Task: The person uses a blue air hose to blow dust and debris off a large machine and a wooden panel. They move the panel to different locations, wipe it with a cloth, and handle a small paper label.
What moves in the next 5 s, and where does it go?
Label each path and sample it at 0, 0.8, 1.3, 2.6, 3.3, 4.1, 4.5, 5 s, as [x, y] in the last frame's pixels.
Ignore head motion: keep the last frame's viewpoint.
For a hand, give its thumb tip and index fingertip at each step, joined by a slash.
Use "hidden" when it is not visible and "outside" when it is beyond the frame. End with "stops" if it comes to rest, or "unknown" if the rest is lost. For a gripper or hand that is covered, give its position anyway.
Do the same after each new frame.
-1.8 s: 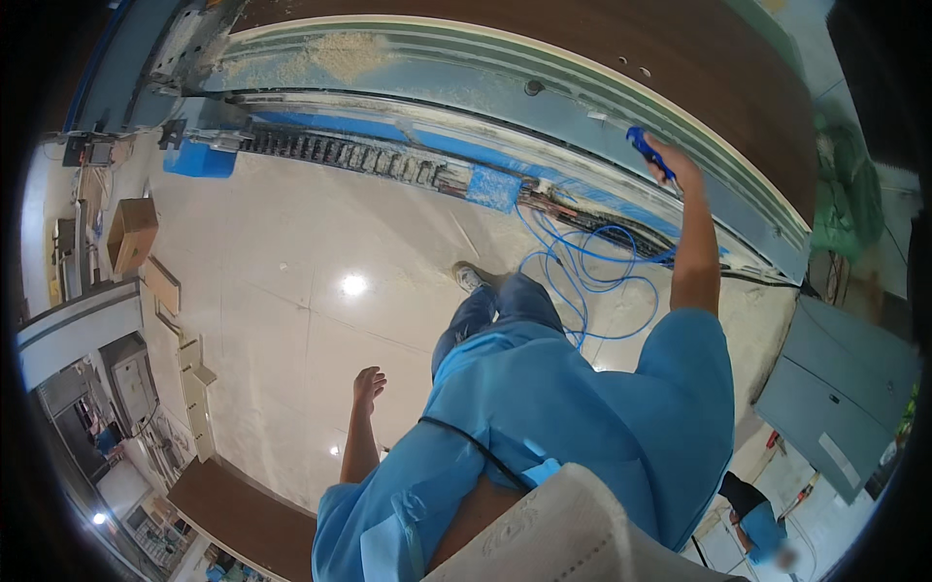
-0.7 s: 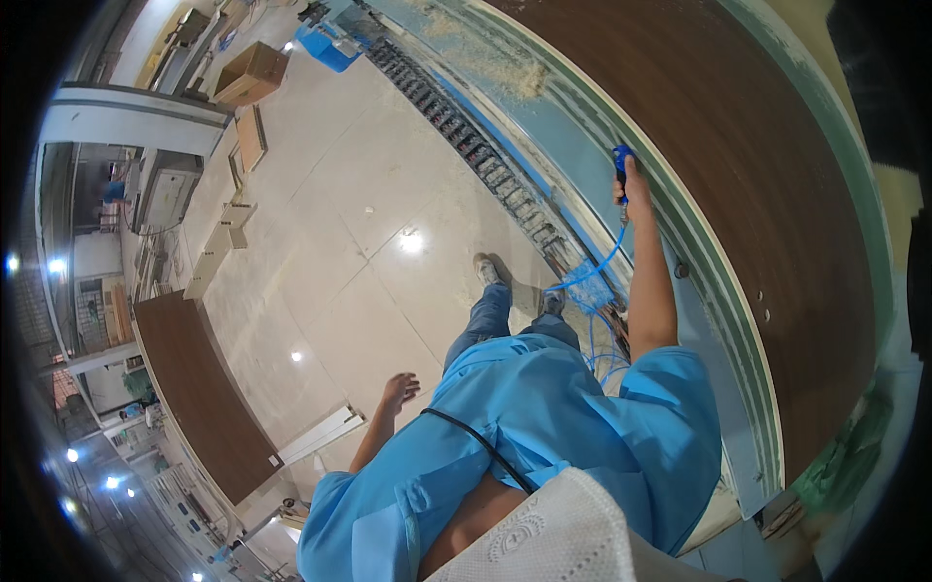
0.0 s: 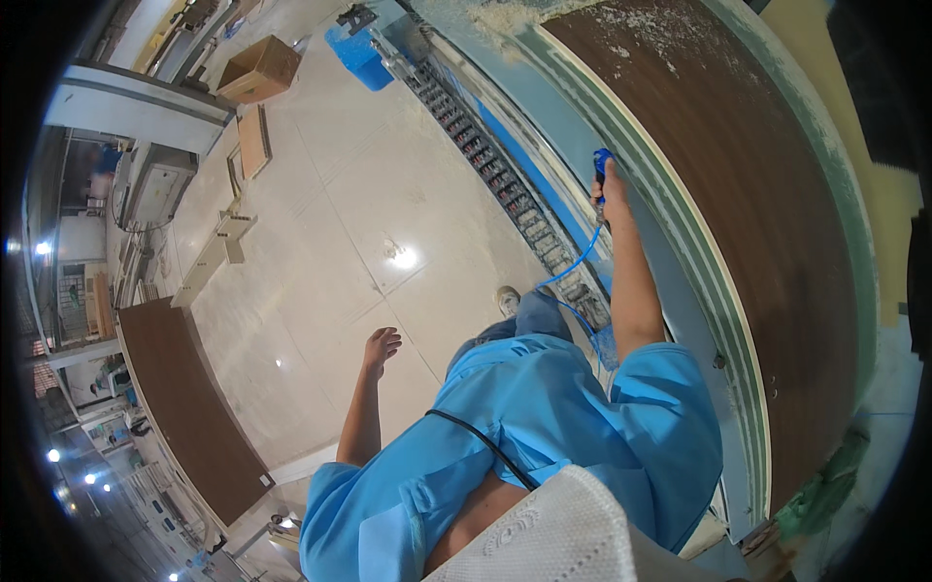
blue air blow gun with hose: [601, 169] [540, 47] [600, 31] [668, 178] [776, 251] [737, 454] [728, 481] [708, 561]
left hand: [391, 328]/[397, 329] [389, 260]/[397, 264] [401, 200]/[407, 208] [580, 70]/[592, 58] [616, 68]/[621, 50] [686, 207]/[695, 187] [753, 337]/[763, 316] [775, 399]/[788, 379]
right hand: [610, 158]/[597, 179] [546, 59]/[554, 52] [585, 34]/[589, 28] [672, 177]/[655, 193] [785, 250]/[768, 247] [744, 444]/[729, 446] [730, 479]/[714, 485] [708, 557]/[697, 560]

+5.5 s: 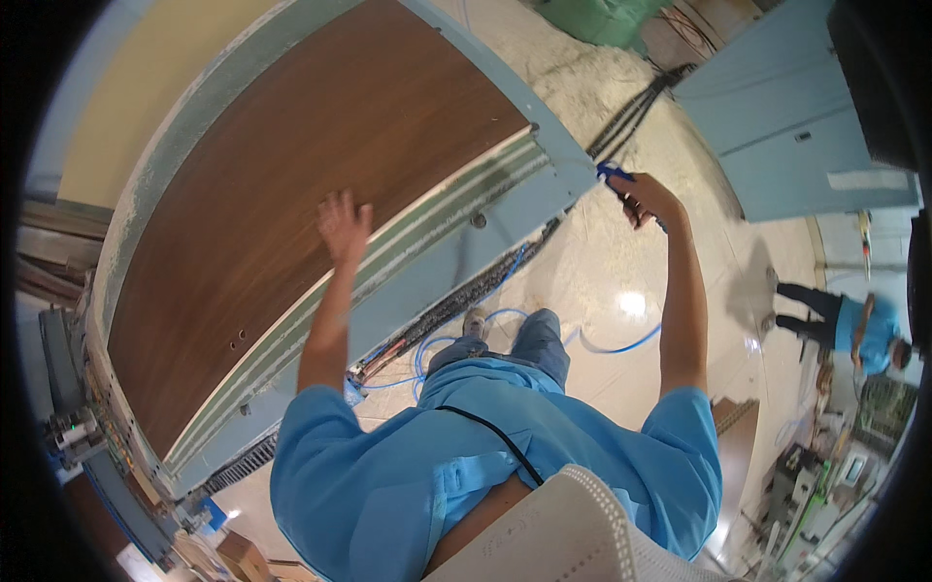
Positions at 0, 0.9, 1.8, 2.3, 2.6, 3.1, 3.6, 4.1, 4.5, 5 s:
blue air blow gun with hose: [616, 179] [413, 10] [563, 132] [473, 16] [424, 0] [498, 66] [576, 87] [370, 95] [338, 20] [222, 114]
left hand: [365, 209]/[344, 194] [477, 100]/[451, 87] [487, 107]/[457, 106] [474, 112]/[446, 105] [475, 115]/[447, 108] [474, 108]/[447, 103] [393, 147]/[371, 140] [269, 212]/[247, 215] [274, 214]/[253, 216] [280, 209]/[257, 213]
right hand: [611, 180]/[622, 202] [408, 4]/[412, 15] [558, 123]/[575, 139] [474, 21]/[491, 28] outside/[427, 5] [495, 62]/[510, 75] [579, 93]/[598, 93] [360, 74]/[382, 71] [327, 20]/[339, 21] [222, 119]/[234, 122]

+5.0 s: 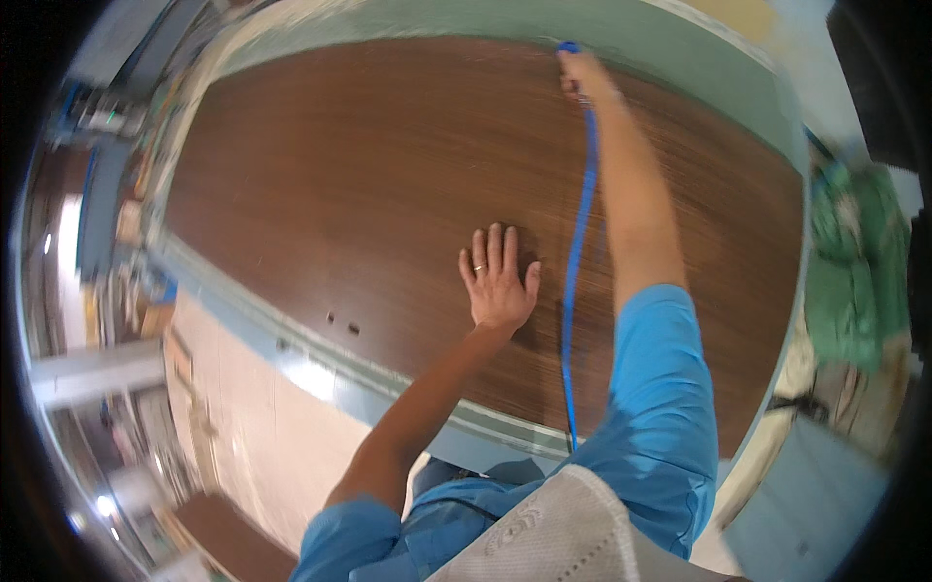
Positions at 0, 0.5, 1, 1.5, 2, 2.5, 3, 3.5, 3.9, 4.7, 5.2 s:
blue air blow gun with hose: [569, 54] [730, 142] [590, 259] [428, 318] [397, 407] [398, 380] [346, 363] [338, 207] [453, 48] [284, 63] [293, 51]
left hand: [533, 263]/[507, 229] [547, 270]/[523, 233] [512, 275]/[507, 241] [280, 258]/[269, 237] [280, 233]/[274, 210] [276, 234]/[271, 211] [277, 236]/[271, 213] [264, 165]/[261, 147] stops
right hand: [564, 59]/[571, 78] [711, 138]/[718, 153] [588, 261]/[602, 285] [428, 326]/[451, 340] [390, 405]/[404, 431] [388, 386]/[406, 402] [337, 374]/[351, 389] [345, 197]/[352, 216] [445, 47]/[452, 60] [277, 62]/[285, 69] [292, 61]/[306, 54]

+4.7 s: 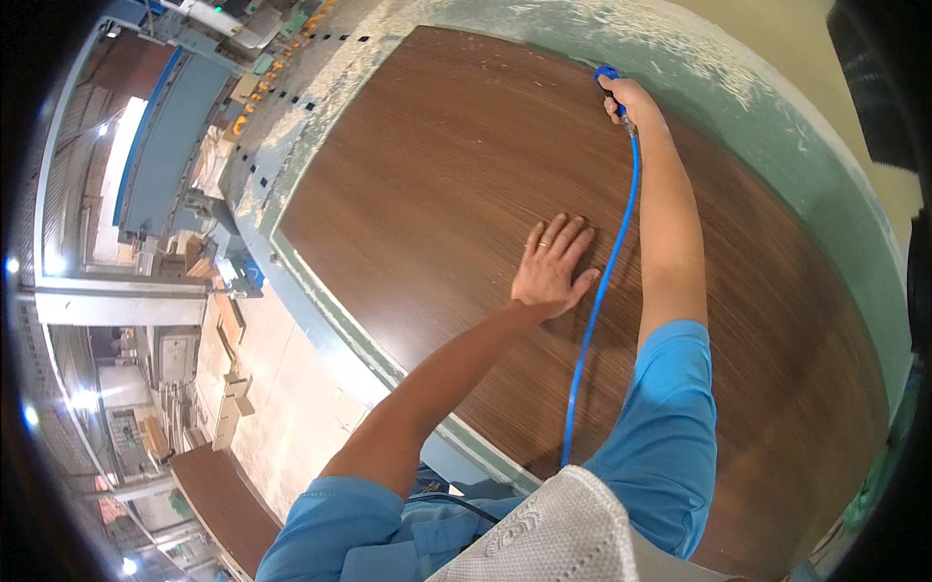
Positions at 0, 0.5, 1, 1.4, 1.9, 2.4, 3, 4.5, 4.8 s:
blue air blow gun with hose: [610, 83] [635, 78] [778, 171] [648, 64] [656, 116] [635, 338] [279, 231] [280, 223] [441, 525]
left hand: [598, 271]/[588, 228] [595, 268]/[588, 227] [599, 270]/[591, 229] [591, 265]/[589, 228] [597, 261]/[595, 228] [496, 265]/[495, 234] [371, 230]/[361, 205] [365, 222]/[356, 198] [389, 480]/[399, 481]
right hand: [602, 75]/[602, 90] [633, 94]/[649, 96] [767, 177]/[768, 184] [637, 63]/[637, 79] [642, 118]/[654, 137] [628, 334]/[638, 353] [288, 243]/[282, 224] [284, 233]/[289, 229] [451, 520]/[440, 516]

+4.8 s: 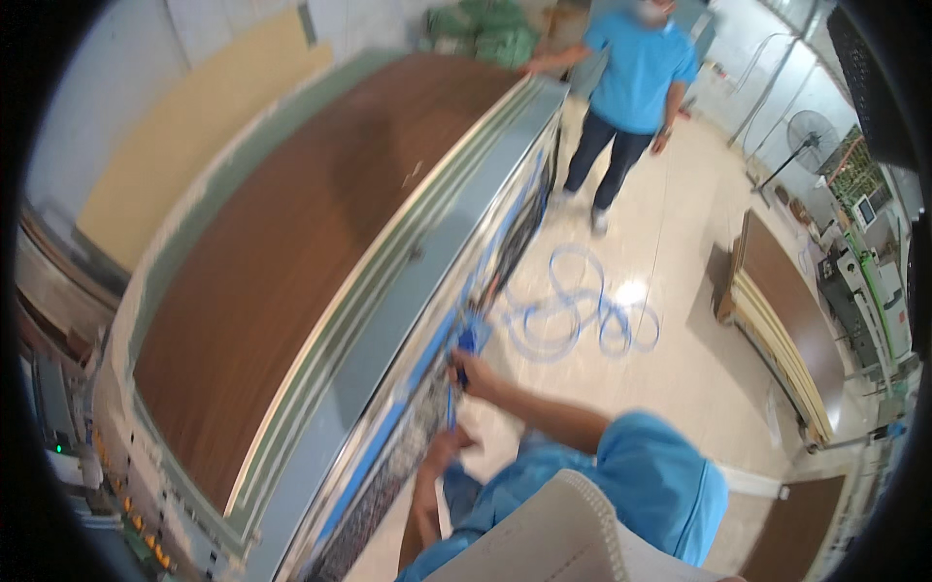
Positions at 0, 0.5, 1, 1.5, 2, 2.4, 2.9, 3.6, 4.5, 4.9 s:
left hand: [462, 434]/[467, 427] [497, 356]/[497, 357] [586, 297]/[581, 300] [696, 207]/[693, 211] [664, 202]/[656, 211] [709, 148]/[705, 154] [715, 142]/[713, 147] [720, 132]/[719, 135] [733, 145]/[731, 149] [734, 149]/[733, 153]
right hand: [452, 343]/[453, 356] [653, 374]/[649, 380] [688, 398]/[685, 404] [701, 303]/[696, 315] [754, 218]/[751, 223] [743, 200]/[739, 205] [752, 113]/[750, 115] [728, 84]/[724, 81] stops

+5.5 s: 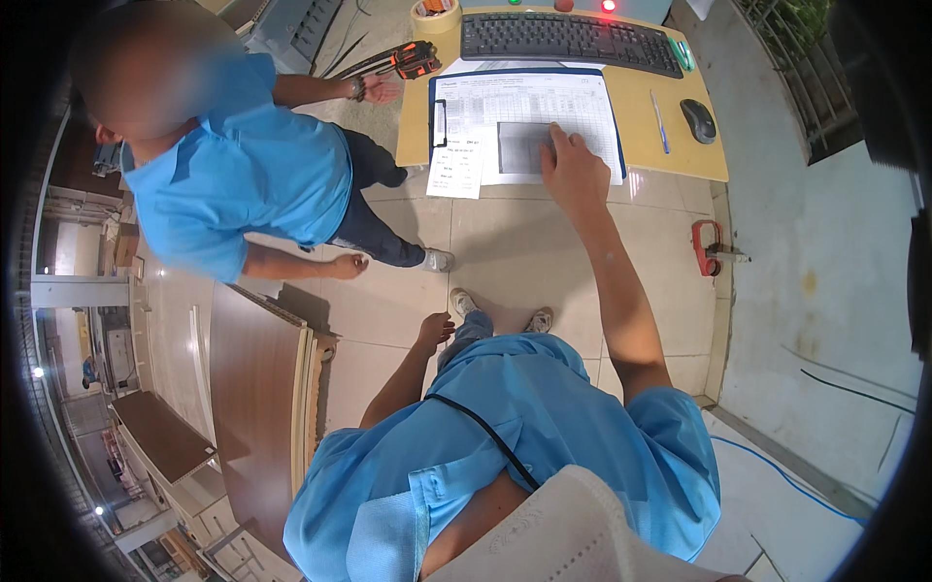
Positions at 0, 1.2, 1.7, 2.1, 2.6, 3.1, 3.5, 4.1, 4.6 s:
left hand: [448, 314]/[450, 316] [299, 262]/[311, 258] [296, 107]/[305, 98] [354, 50]/[367, 44] [358, 31]/[374, 34] [361, 6]/[379, 11] outside outside outside
right hand: [546, 148]/[557, 129] [436, 272]/[446, 273] [457, 101]/[469, 105] [382, 216]/[391, 215] outside outside outside outside outside

